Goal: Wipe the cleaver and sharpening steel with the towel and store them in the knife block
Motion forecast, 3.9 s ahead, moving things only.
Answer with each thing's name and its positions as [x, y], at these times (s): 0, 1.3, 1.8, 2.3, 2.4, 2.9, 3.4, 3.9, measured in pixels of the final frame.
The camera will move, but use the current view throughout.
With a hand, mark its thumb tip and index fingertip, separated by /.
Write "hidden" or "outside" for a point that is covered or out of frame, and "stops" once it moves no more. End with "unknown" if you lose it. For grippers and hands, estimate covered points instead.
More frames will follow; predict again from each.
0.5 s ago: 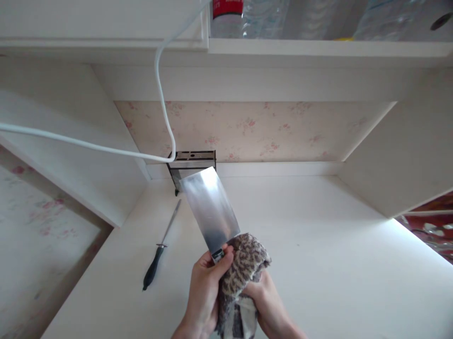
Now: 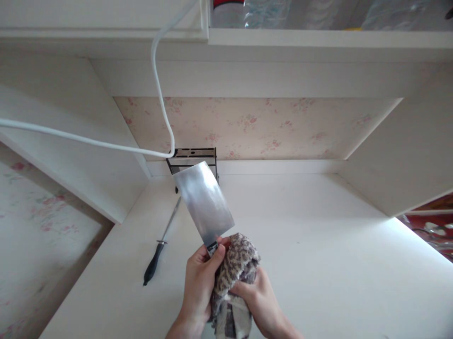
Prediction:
steel cleaver with marbled handle: [209, 218] [193, 247] [196, 257] [192, 255] [195, 255] [206, 247] [215, 244] [214, 246]
brown patterned towel: [236, 275] [288, 268] [299, 282] [305, 283] [304, 284] [303, 283] [303, 288] [289, 292]
left hand: [225, 246]/[227, 241] [191, 267]/[187, 284] [192, 273]/[193, 288] [184, 272]/[189, 279] [186, 271]/[192, 277] [198, 262]/[203, 272] [208, 252]/[211, 266] [206, 252]/[210, 269]
right hand: [229, 284]/[227, 259] [301, 244]/[285, 249] [331, 257]/[323, 250] [333, 250]/[331, 247] [323, 251]/[329, 250] [317, 254]/[326, 251] [315, 271]/[314, 267] [301, 273]/[298, 271]

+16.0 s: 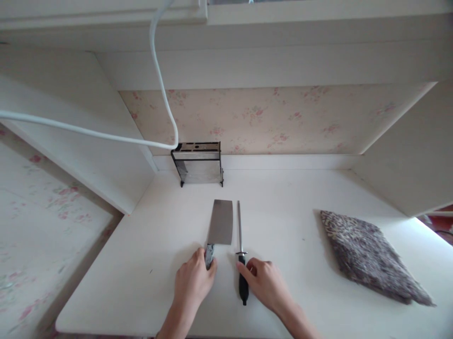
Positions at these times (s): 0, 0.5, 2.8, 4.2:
steel cleaver with marbled handle: [219, 234] [214, 248] stops
black-handled sharpening steel: [241, 253] [253, 265] [256, 277] [256, 277]
metal knife block: [199, 164] [199, 164] [207, 165] [249, 179]
left hand: [211, 258]/[206, 260] [206, 276]/[204, 277] [184, 155]/[182, 151] [224, 168]/[223, 164]
right hand: [240, 261]/[247, 277] [251, 274]/[258, 295] [229, 153]/[225, 148] [277, 170]/[276, 162]

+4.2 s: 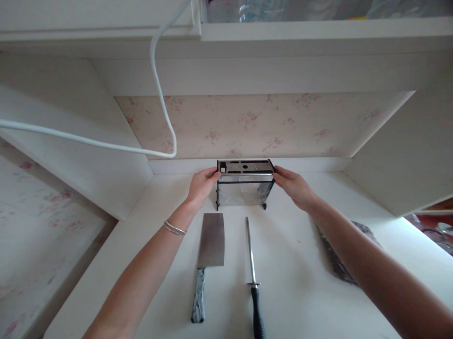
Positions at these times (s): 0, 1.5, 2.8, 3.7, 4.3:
steel cleaver with marbled handle: [210, 256] [212, 255] [257, 146] [255, 151] [262, 147]
left hand: [220, 173]/[218, 169] [188, 309]/[205, 300] [244, 129]/[226, 126] [241, 133]/[224, 121] [260, 118]/[252, 92]
right hand: [272, 174]/[270, 166] [265, 270]/[260, 269] [269, 265]/[262, 264] stops

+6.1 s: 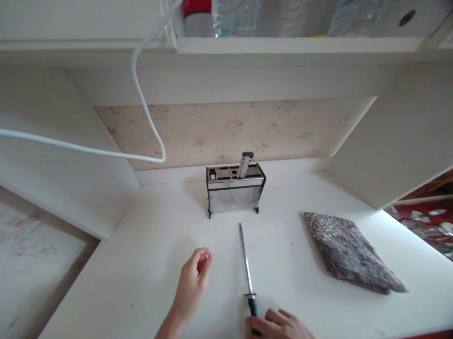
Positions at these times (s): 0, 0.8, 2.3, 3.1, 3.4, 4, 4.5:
black-handled sharpening steel: hidden [269, 224] [239, 145] [237, 162] stops
left hand: [212, 256]/[212, 258] [208, 299]/[210, 298] [207, 295]/[211, 299] [207, 296]/[211, 300] [208, 297]/[210, 300] [201, 196]/[202, 195] [206, 185]/[209, 178]

